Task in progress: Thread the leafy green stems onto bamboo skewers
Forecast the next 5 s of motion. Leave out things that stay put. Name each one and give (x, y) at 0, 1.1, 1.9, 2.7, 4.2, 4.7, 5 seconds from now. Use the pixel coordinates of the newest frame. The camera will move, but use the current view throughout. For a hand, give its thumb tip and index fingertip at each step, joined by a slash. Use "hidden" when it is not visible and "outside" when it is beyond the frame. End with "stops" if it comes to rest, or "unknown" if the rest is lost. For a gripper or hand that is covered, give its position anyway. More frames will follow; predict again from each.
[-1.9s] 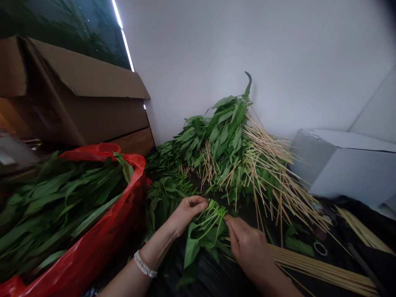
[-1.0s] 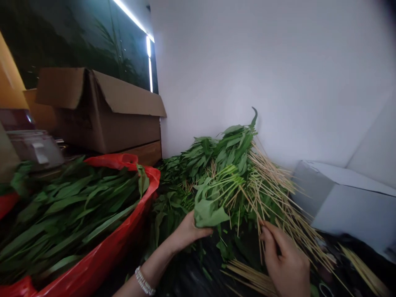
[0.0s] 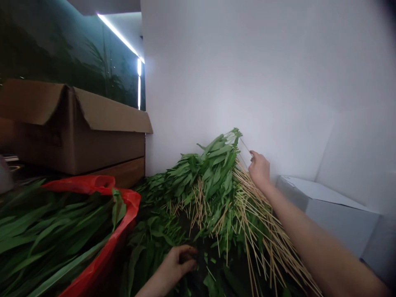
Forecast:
bamboo skewer full of leafy greens: (223, 150) (225, 161) (230, 156) stops
left hand: (196, 264)/(198, 255) (197, 264)/(198, 257) (203, 285)/(208, 272) outside (164, 296)/(181, 286) (174, 249)/(175, 247) (186, 232)/(188, 230)
right hand: (253, 159)/(249, 153) (242, 179)/(244, 175) outside outside (244, 286)/(234, 287) (242, 292)/(231, 286) (244, 293)/(230, 284)

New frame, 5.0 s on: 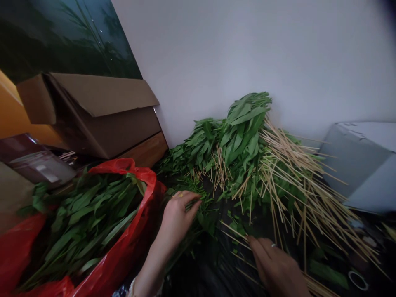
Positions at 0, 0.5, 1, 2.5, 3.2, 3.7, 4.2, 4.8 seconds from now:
thin bamboo skewer: (244, 237) (244, 235) (242, 237) (242, 240) (243, 243) (238, 242) (243, 238) (243, 239)
green stem with a broad leaf: (186, 221) (197, 230) (203, 239) (205, 244) (207, 248) (218, 264) (214, 264) (213, 264)
left hand: (200, 202)/(203, 199) (216, 218)/(220, 217) (220, 225)/(221, 222) (220, 226)/(218, 221) (223, 228)/(222, 229) (239, 250)/(239, 242) (204, 233)/(206, 230) (202, 212)/(205, 205)
right hand: (261, 252)/(248, 241) (264, 254)/(251, 235) (262, 254)/(247, 236) (263, 255)/(246, 237) (260, 260)/(244, 241) (256, 258)/(243, 246) (258, 253)/(247, 242) (259, 252)/(247, 242)

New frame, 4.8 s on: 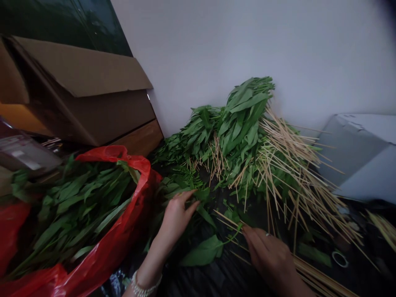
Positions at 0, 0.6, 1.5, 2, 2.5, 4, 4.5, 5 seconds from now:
leafy green stem: hidden hidden hidden hidden hidden (197, 231) (202, 224) (202, 226)
left hand: (198, 201)/(201, 194) (209, 217)/(212, 215) (194, 258)/(199, 258) unknown
right hand: (253, 238)/(241, 229) (251, 244)/(242, 231) (250, 247)/(244, 236) (249, 251)/(241, 238) (249, 248)/(241, 237) (250, 237)/(242, 230) (252, 240)/(243, 229) (253, 242)/(241, 229)

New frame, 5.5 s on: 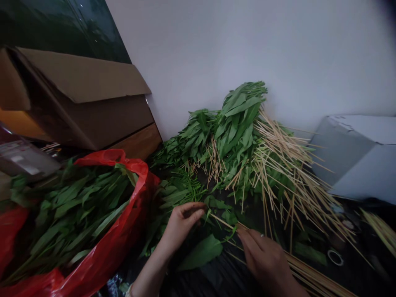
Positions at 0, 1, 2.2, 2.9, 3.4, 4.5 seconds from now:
green stem with a broad leaf: (207, 250) (210, 253) (206, 256) stops
leafy green stem: (201, 225) (215, 238) (215, 236) (219, 241) stops
leafy green stem: hidden hidden (200, 216) (206, 224) (204, 230) (202, 238)
left hand: (207, 213)/(208, 209) (226, 231)/(225, 231) (201, 201)/(199, 197) (206, 204)/(205, 199) (212, 210)/(214, 211) (212, 212)/(212, 208)

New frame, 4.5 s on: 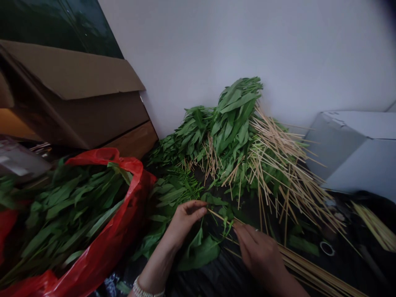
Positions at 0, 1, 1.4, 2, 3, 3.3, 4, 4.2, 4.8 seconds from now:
leafy green stem: (198, 234) (213, 240) (212, 240) (213, 240) hidden hidden hidden hidden hidden
green stem with long leaves: hidden hidden (195, 208) (191, 223) (195, 244) (199, 247) (202, 238) stops
left hand: (208, 209)/(208, 205) (198, 202)/(199, 203) (205, 217)/(208, 212) (197, 205)/(201, 204) (205, 212)/(202, 209) (209, 214)/(211, 211) (209, 216)/(209, 212) (207, 214)/(206, 210) (207, 213)/(206, 209)
right hand: (242, 234)/(231, 225) (242, 233)/(235, 227) (241, 233)/(233, 227) (241, 233)/(235, 232) (239, 233)/(232, 228) stops

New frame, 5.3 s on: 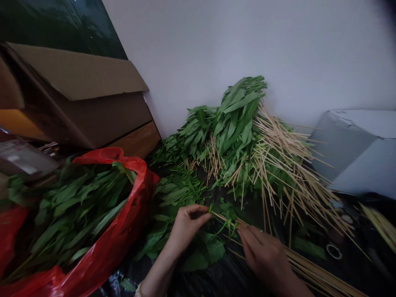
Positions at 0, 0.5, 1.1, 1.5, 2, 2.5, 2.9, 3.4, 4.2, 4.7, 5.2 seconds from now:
thin bamboo skewer: (233, 225) (233, 227) (227, 238) (229, 238) (232, 225) (233, 225) (232, 223) (232, 225) (232, 229) stops
green stem with a broad leaf: (207, 256) (204, 258) (201, 261) (205, 258) (203, 259) (203, 259) (204, 259) (203, 260) (203, 262) stops
green stem with long leaves: (205, 238) (206, 236) (203, 246) (211, 245) (210, 240) (211, 240) (210, 240) (210, 241) stops
leafy green stem: hidden hidden hidden (215, 220) (201, 225) (201, 226) (200, 227) (200, 228) (206, 234) (204, 231) (203, 230)
left hand: (212, 215)/(211, 210) (213, 215)/(211, 214) (212, 213)/(215, 213) (226, 226)/(229, 228) (211, 212)/(216, 209) (212, 212)/(214, 211) (210, 211)/(209, 210) (210, 212)/(209, 212) (216, 216)/(216, 210) (201, 208)/(200, 204) (197, 205)/(199, 203)
right hand: (246, 236)/(235, 227) (245, 237)/(235, 228) (238, 247)/(232, 241) (239, 247)/(232, 240) (242, 235)/(235, 229) (242, 235)/(235, 230) (242, 235)/(236, 230) (243, 235)/(235, 228) (241, 238)/(233, 231) stops

